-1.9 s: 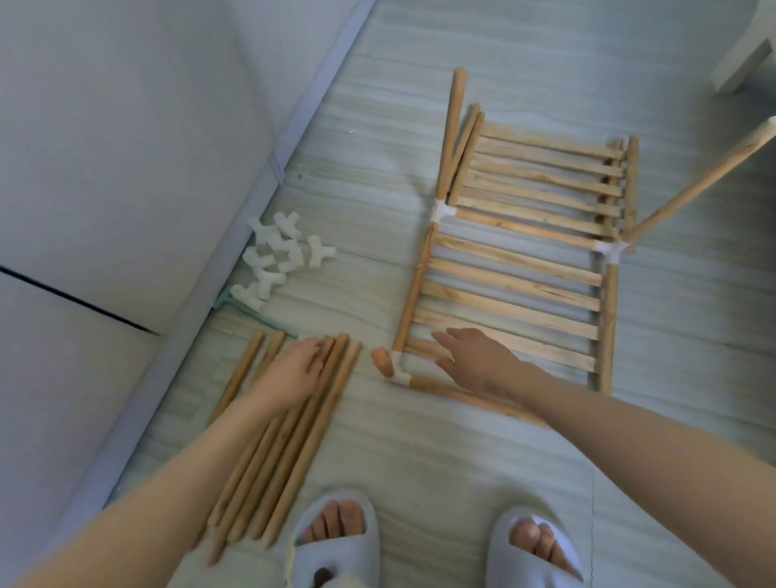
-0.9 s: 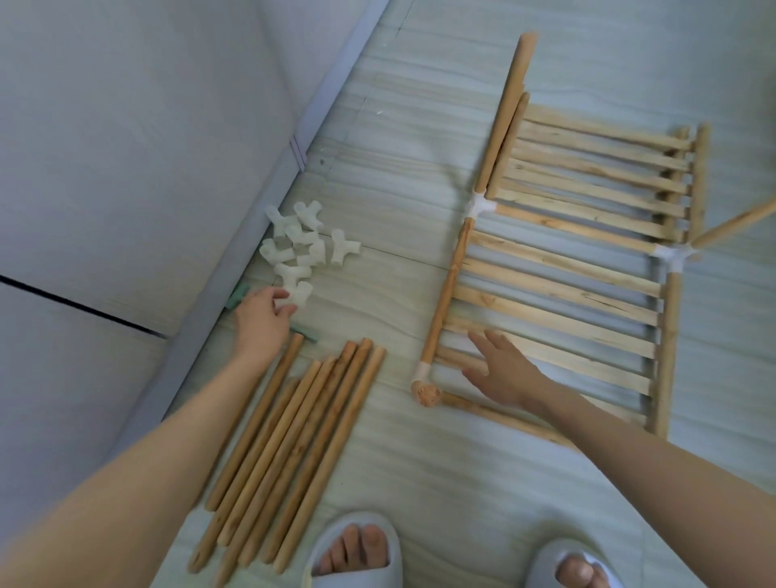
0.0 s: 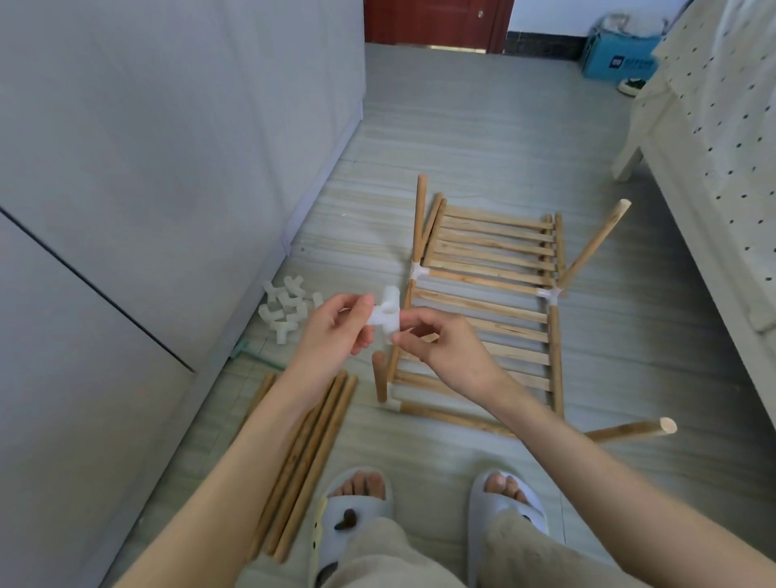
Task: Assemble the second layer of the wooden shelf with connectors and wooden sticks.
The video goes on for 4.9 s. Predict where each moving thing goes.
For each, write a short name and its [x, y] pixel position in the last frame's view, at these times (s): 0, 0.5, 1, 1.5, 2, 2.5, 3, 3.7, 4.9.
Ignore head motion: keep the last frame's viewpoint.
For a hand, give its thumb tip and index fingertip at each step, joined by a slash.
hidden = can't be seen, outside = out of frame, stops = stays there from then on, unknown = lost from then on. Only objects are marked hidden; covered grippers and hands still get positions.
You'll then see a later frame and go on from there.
white plastic connector: [386, 313] [382, 313] [386, 332] [392, 356] [382, 360] [387, 356] [388, 349] [387, 344] [385, 355]
left hand: [368, 296]/[376, 310] [375, 325]/[375, 314] [392, 350]/[376, 340] [380, 367]/[388, 353] [371, 367]/[390, 345] [380, 367]/[383, 336] [382, 361]/[377, 336] [384, 371]/[391, 370] [384, 324]/[396, 365]
right hand: [390, 334]/[382, 322] [402, 307]/[388, 313] [392, 338]/[390, 329] [400, 356]/[395, 348] [391, 351]/[382, 344] [402, 352]/[400, 347] [389, 369]/[394, 318] [378, 354]/[381, 315] [391, 362]/[401, 382]

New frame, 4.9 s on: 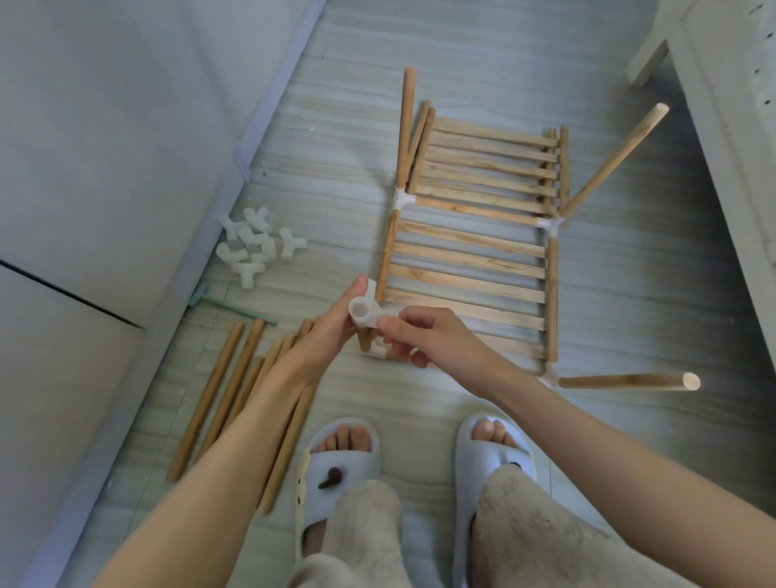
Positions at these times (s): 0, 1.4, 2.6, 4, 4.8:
slatted wooden shelf panel: [489, 165] [489, 165] [489, 165] [477, 151] [501, 113]
left hand: [365, 271]/[381, 319] [374, 278]/[380, 320] [321, 342]/[332, 343] [367, 302]/[362, 257] [368, 299]/[362, 256]
right hand: [375, 319]/[388, 343] [380, 319]/[412, 338] [423, 350]/[421, 339] [460, 197]/[462, 190] [455, 119]/[469, 119]

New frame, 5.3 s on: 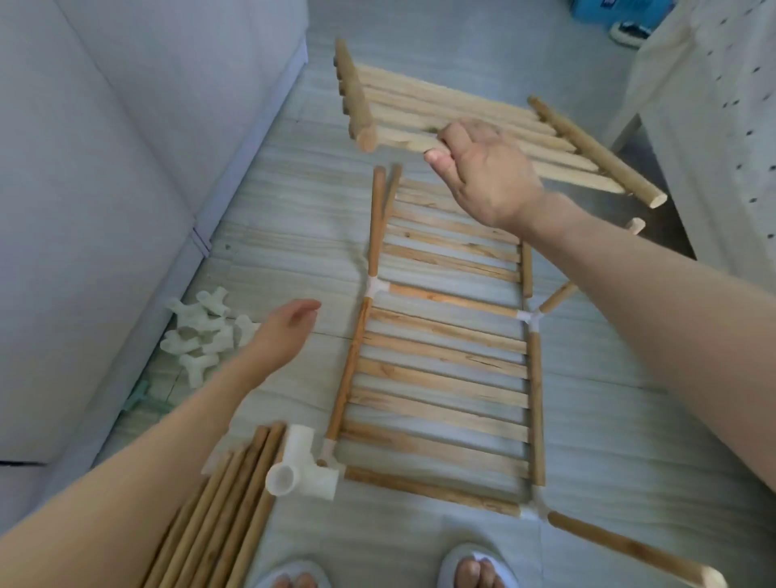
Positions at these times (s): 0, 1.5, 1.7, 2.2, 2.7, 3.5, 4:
white plastic connector: [298, 469] [298, 469] [298, 469] [312, 480] [316, 496] stops
slatted wooden shelf panel: [485, 127] [630, 392] [608, 359] [549, 363] [547, 410] [508, 393] [455, 431]
left hand: [313, 309]/[320, 302] [316, 318]/[344, 327] [288, 363]/[324, 374] [292, 382]/[328, 392] [288, 410]/[334, 414] [303, 407]/[329, 399] [318, 405]/[328, 419]
right hand: [428, 151]/[442, 142] [461, 353]/[472, 267] [454, 340]/[466, 266] [432, 362]/[430, 287] [431, 364]/[423, 292] [423, 363]/[411, 284] [413, 384]/[407, 310]

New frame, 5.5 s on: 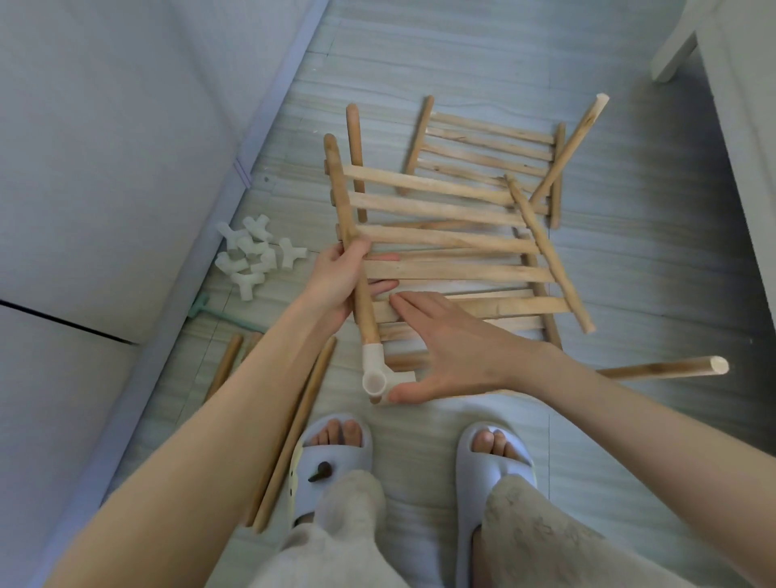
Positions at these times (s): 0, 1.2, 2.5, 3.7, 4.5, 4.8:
white plastic connector: [381, 377] [399, 378] [389, 365] [400, 369] [643, 304] [661, 297]
slatted wooden shelf panel: [451, 242] [468, 219] [466, 218] [464, 217] [494, 200] [502, 201]
wooden shelf base with upright posts: [458, 297] [458, 297] [458, 297] [458, 297] [468, 265] [457, 268]
left hand: [370, 233]/[376, 246] [373, 244]/[392, 253] [377, 231]/[389, 239] [366, 222]/[370, 228] [386, 278]/[378, 296] [381, 305]/[335, 235]
right hand: [381, 397]/[381, 290] [392, 403]/[391, 310] [371, 391]/[382, 325] [376, 385]/[390, 322] [622, 317]/[630, 307] [639, 306]/[644, 312]

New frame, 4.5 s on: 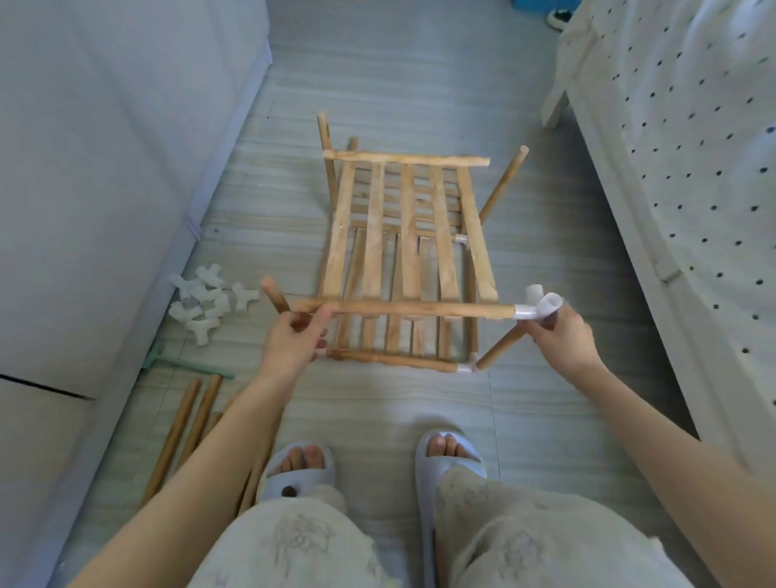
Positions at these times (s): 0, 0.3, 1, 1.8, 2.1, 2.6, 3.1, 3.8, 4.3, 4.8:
white plastic connector: [538, 304] [551, 297] [578, 280] stops
white plastic connector: [201, 329] [201, 329] [201, 329] [201, 329] [207, 317] [226, 335] [274, 339] [295, 326] [304, 334] [296, 333]
slatted wooden shelf panel: [407, 233] [414, 232] [425, 239] [410, 239] [403, 241] [403, 239] [420, 242] stops
left hand: [326, 305]/[321, 321] [324, 329]/[278, 272] [369, 336]/[354, 327] [231, 356]/[225, 336] [214, 344]/[197, 315] [231, 348]/[222, 329] [284, 336]/[281, 317] [301, 331]/[299, 314] [319, 334]/[303, 320] [322, 335]/[280, 300]
right hand: [521, 316]/[529, 308] [533, 306]/[540, 310] [453, 328]/[460, 318] [303, 340]/[298, 316] [295, 348]/[297, 341] [312, 361]/[310, 332] [360, 346]/[353, 325] [369, 340]/[362, 323] [368, 339]/[358, 320] [358, 328]/[348, 323]

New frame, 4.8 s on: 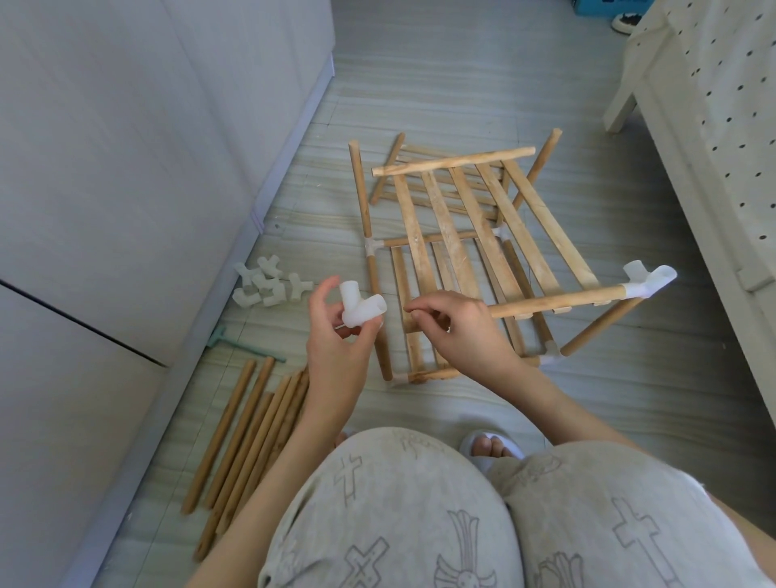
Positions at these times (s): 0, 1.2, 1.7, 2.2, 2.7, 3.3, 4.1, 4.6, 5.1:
white plastic connector: [360, 306] [376, 308] [383, 310] [386, 317] [373, 320] [384, 319] [389, 314] [395, 304] [402, 326]
left hand: [380, 314]/[345, 276] [377, 323]/[371, 300] [384, 314]/[378, 296] [385, 327]/[391, 306] [399, 311]/[386, 321] [390, 315]/[395, 308] [399, 311]/[399, 306] [424, 302]/[406, 290] [388, 267]/[416, 282]
right hand: [415, 311]/[404, 307] [409, 299]/[398, 301] [417, 319]/[414, 308] [425, 315]/[423, 304] [426, 318]/[423, 304] [430, 324]/[431, 313] [430, 329]/[430, 316] [460, 316]/[466, 312] [467, 319]/[474, 321]

